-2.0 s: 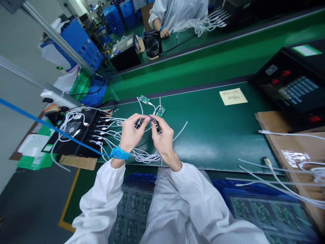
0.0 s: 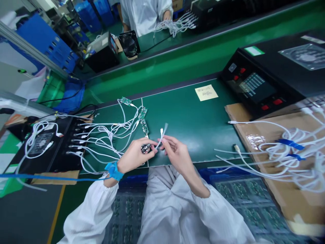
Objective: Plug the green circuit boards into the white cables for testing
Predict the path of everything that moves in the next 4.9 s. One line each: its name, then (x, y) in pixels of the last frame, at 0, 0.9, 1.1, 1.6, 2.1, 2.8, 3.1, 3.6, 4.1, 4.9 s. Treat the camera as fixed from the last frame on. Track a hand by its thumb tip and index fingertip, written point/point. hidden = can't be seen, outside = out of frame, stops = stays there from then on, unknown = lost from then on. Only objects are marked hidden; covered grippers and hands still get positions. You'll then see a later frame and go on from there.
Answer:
green circuit board: (146, 148) (130, 129) (132, 126) (132, 126) (132, 125) (132, 121) (134, 118) (136, 118) (134, 120) (137, 119)
green circuit board: hidden (119, 121) (119, 120) (121, 121) (123, 125) (123, 129) (128, 131) (129, 131) (127, 132) (129, 129)
white test cable: (160, 141) (144, 145) (143, 145) (143, 143) (147, 140) (150, 140) (151, 141) (150, 140) (151, 138) (152, 135)
left hand: (157, 150)/(160, 146) (126, 115)/(129, 111) (124, 113)/(129, 107) (125, 112)/(129, 106) (129, 114)/(129, 108) (137, 121)/(132, 123) (141, 122)/(135, 133) (144, 123)/(138, 133) (141, 123)/(137, 136) (143, 122)/(139, 131)
right hand: (161, 140)/(161, 138) (142, 141)/(143, 146) (141, 142)/(141, 146) (142, 141)/(142, 145) (145, 139)/(144, 142) (147, 138)/(144, 139) (149, 139)/(146, 141) (150, 138)/(146, 141) (150, 135)/(146, 134) (153, 132)/(149, 129)

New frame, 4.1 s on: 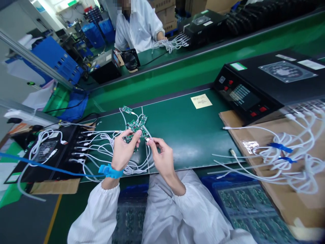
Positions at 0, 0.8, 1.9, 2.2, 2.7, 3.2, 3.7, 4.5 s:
green circuit board: (135, 127) (138, 126) (140, 136) (140, 136) (144, 135) (145, 132) (150, 127) (149, 124)
green circuit board: (129, 138) (131, 136) (135, 142) (135, 142) (138, 141) (140, 137) (140, 131) (126, 157)
white test cable: (151, 144) (152, 141) (153, 142) (153, 142) (155, 142) (155, 139) (156, 160) (154, 139)
left hand: (142, 130)/(138, 142) (144, 128)/(140, 138) (145, 134)/(145, 130) (145, 134)/(145, 130) (148, 134)/(149, 130) (149, 130)/(151, 127) (149, 130)/(150, 124) (137, 162)/(140, 157)
right hand: (151, 141)/(147, 141) (153, 138)/(150, 136) (149, 137)/(147, 134) (149, 136)/(147, 133) (151, 135)/(148, 132) (151, 131)/(148, 129) (152, 124)/(150, 123) (145, 170)/(144, 163)

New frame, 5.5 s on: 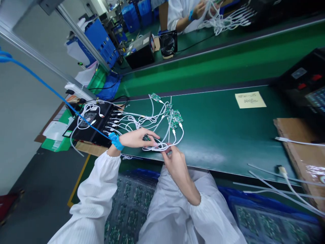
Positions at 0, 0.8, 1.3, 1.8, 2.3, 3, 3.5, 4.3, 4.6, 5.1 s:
green circuit board: (147, 138) (105, 164) (129, 164) (119, 146) (118, 146) (121, 145) (158, 122) stops
white test cable: (127, 158) (129, 162) (147, 175) (160, 142) (161, 144) (169, 141) (161, 147) stops
left hand: (158, 145)/(162, 140) (119, 166)/(117, 165) (138, 147)/(141, 152) (115, 133)/(118, 135) (111, 133)/(113, 134) (115, 125)/(117, 132) (157, 99)/(160, 106) (153, 104)/(160, 111) (154, 100)/(163, 112) (157, 109)/(161, 116)
right hand: (163, 148)/(164, 145) (131, 165)/(129, 166) (178, 183)/(160, 181) (181, 151)/(170, 145) (188, 144)/(177, 136) (179, 134)/(173, 134) (162, 143)/(157, 146) (162, 143)/(157, 146) (163, 143)/(159, 146) (162, 144)/(158, 149)

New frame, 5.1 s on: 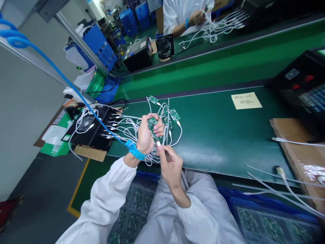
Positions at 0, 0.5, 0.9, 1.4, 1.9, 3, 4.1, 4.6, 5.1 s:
green circuit board: (153, 127) (157, 128) (168, 127) (175, 130) (180, 132) (181, 135) (185, 136) stops
white test cable: (159, 150) (163, 151) (165, 154) (167, 154) (172, 153) stops
left hand: (154, 113)/(157, 119) (153, 105)/(161, 116) (161, 111)/(168, 114) (174, 132)/(172, 127) (177, 131)/(180, 128) (177, 131)/(180, 130) (182, 132)/(185, 131) (183, 133)/(186, 132) (188, 132)/(189, 134)
right hand: (159, 147)/(156, 153) (170, 140)/(160, 146) (164, 141)/(160, 149) (171, 137)/(172, 131) (180, 139)/(180, 131) (180, 140)/(178, 132) (182, 142)/(183, 134) stops

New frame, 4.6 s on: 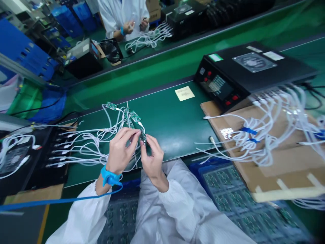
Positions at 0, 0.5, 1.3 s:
left hand: (138, 135)/(141, 133) (145, 132)/(146, 133) (33, 200)/(32, 194)
right hand: (144, 143)/(139, 136) (145, 142)/(144, 135) (144, 147)/(150, 132)

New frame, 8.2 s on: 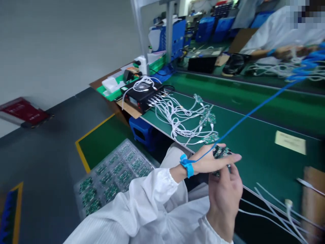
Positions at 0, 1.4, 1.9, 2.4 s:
stack of green circuit boards: (222, 157) (262, 153) (285, 159) (302, 163)
right hand: (220, 159)/(222, 154) outside (317, 183)/(307, 181) outside/(322, 181)

